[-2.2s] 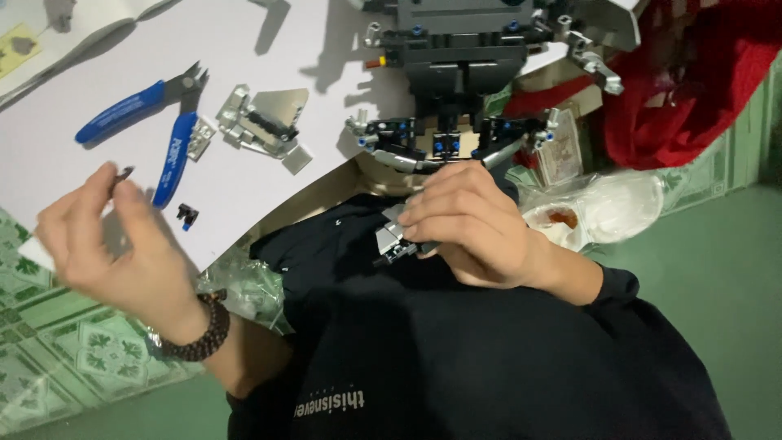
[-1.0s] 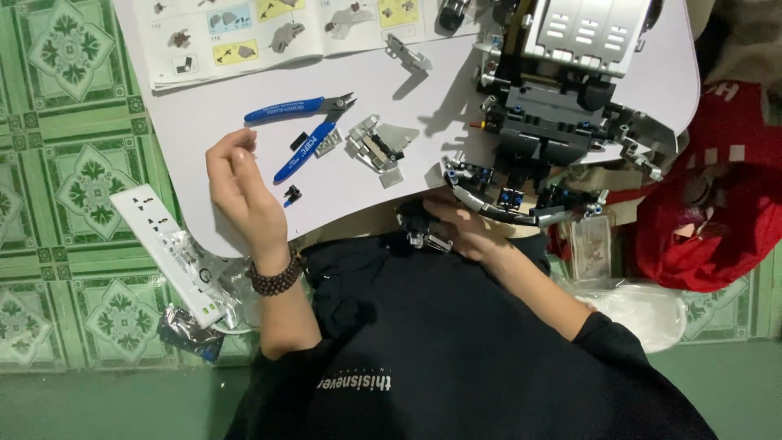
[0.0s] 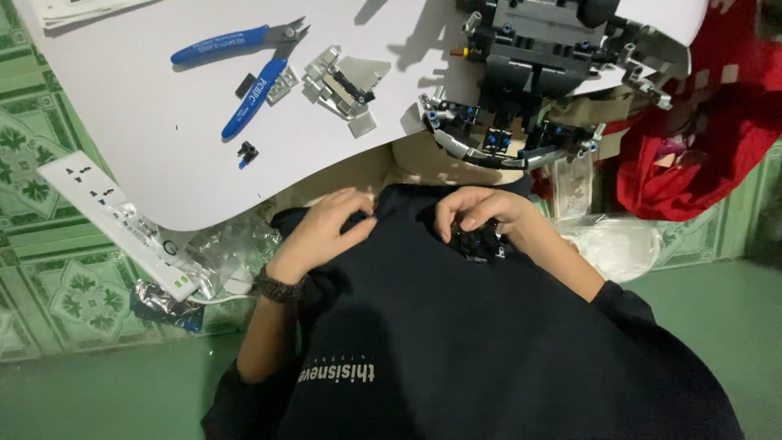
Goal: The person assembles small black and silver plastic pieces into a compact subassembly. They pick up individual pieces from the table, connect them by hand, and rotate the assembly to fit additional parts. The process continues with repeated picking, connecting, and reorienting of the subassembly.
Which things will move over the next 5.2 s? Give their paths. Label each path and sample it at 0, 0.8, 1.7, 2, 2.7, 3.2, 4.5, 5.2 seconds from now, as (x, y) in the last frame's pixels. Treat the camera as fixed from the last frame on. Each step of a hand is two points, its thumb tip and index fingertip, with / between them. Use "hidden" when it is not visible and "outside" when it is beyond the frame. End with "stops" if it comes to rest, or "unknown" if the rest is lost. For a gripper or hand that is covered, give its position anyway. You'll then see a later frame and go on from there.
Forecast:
black and silver brick subassembly: (478, 240) (415, 188) (440, 227) (458, 216) (431, 343) (513, 206) (423, 85) (412, 98)
small flat black tile: (246, 86) (246, 86) (246, 86) (246, 86) (246, 86) (264, 111) (355, 63) (311, 55)
left hand: (373, 220)/(372, 217) (379, 158)/(376, 144) outside outside/(384, 396) (247, 130)/(236, 106) (256, 120)/(249, 111) (350, 76)/(341, 61) (284, 52)/(339, 40)
right hand: (470, 225)/(449, 235) (424, 190)/(410, 175) (450, 255)/(460, 197) (460, 242)/(480, 190) (594, 270)/(579, 267) (546, 247)/(552, 261) (428, 126)/(417, 33) (421, 122)/(404, 61)

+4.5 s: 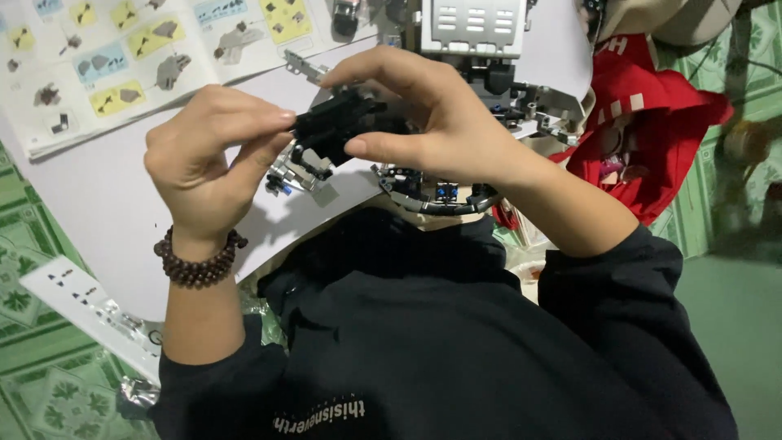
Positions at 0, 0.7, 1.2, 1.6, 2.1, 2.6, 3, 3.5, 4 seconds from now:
black and silver brick subassembly: (342, 123) (338, 135) (334, 153) (338, 140) (337, 156) (343, 165) (341, 146) (334, 144) (330, 135)
small flat black tile: (297, 122) (261, 122) (274, 125) (266, 121) (296, 142) (298, 150) (289, 138) (250, 123) (238, 122)
left hand: (295, 133)/(285, 121) (243, 122)/(281, 106) (267, 125)/(266, 107) (250, 112)/(254, 102) (292, 134)/(297, 129) (298, 146)/(303, 144) (284, 137)/(289, 130) (243, 131)/(230, 108) (236, 135)/(215, 108)
right hand: (354, 154)/(329, 89) (350, 153)/(325, 109) (357, 185)/(324, 120) (354, 186)/(333, 101) (342, 195)/(325, 119) (337, 198)/(326, 133) (337, 174)/(332, 102) (342, 184)/(321, 102) (346, 189)/(318, 92)

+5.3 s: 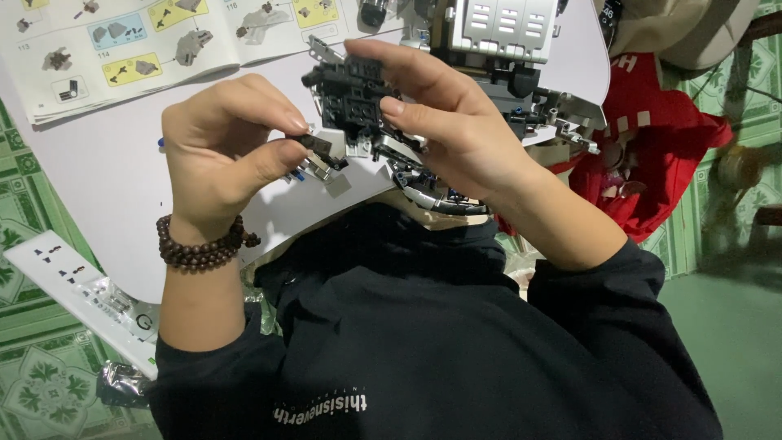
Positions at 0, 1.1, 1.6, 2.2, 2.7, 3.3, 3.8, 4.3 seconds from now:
black and silver brick subassembly: (354, 98) (365, 86) (362, 90) (364, 92) (367, 107) (367, 122) (383, 116) (401, 168)
small flat black tile: (314, 144) (333, 126) (343, 127) (356, 131) hidden hidden hidden hidden
left hand: (306, 154)/(290, 128) (322, 134)/(313, 111) (334, 125)/(326, 112) (349, 129)/(334, 129) (353, 157)/(354, 143) (351, 166)/(350, 154) (367, 153)/(359, 138) (362, 167)/(352, 147)
right hand: (385, 115)/(358, 51) (392, 109)/(382, 34) (390, 113)/(380, 38) (365, 145)/(375, 42) (375, 153)/(369, 59) (378, 158)/(363, 81) (375, 157)/(377, 74) (403, 189)/(384, 159)

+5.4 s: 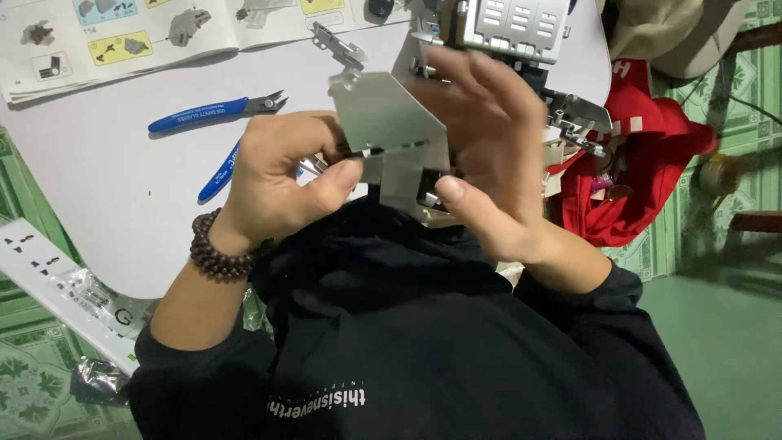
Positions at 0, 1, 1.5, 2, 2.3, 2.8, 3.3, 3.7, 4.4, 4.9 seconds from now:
black and silver brick subassembly: (391, 141) (395, 108) (375, 105) (378, 108) (373, 110) (414, 109) (409, 133) (391, 150) (385, 165) (374, 185)
small silver plate: hidden hidden hidden hidden hidden (252, 165) (302, 188) (344, 207) (360, 193) (361, 209)
left hand: (353, 173)/(347, 180) (368, 147)/(350, 149) (351, 141)/(328, 147) (326, 145)/(331, 136) (341, 146)/(330, 143) (218, 138)/(218, 120) (238, 163)/(240, 158) (339, 210)/(315, 160) (359, 209)/(335, 154) (358, 225)/(345, 225)
right hand: (432, 181)/(466, 70) (385, 146)/(414, 59) (368, 141)/(404, 61) (367, 147)/(390, 75) (363, 148)/(380, 83) (411, 138)/(414, 86) (409, 153)/(407, 102) (385, 184)/(396, 141) (385, 202)/(391, 149) (381, 213)/(381, 158)

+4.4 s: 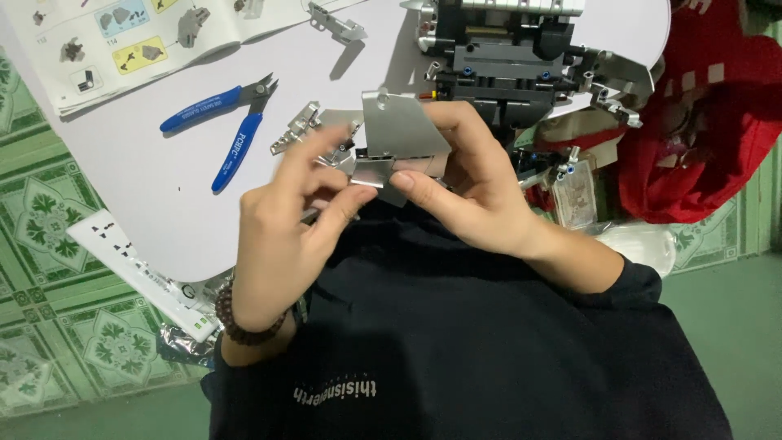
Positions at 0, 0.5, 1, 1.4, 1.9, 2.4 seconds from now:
black and silver brick subassembly: (398, 141) (389, 162) (390, 156) (395, 164) (405, 183) (406, 188)
small silver plate: (370, 175) (373, 192) (373, 183) (373, 187) hidden hidden
left hand: (372, 191)/(339, 131) (373, 207)/(359, 208) (375, 201)/(363, 199) (374, 205)/(365, 188) (377, 209)/(370, 191) (374, 206)/(369, 199)
right hand: (400, 183)/(404, 121) (397, 195)/(393, 132) (398, 190)/(399, 128) (401, 194)/(404, 146) (405, 206)/(402, 158) (403, 210)/(394, 168)

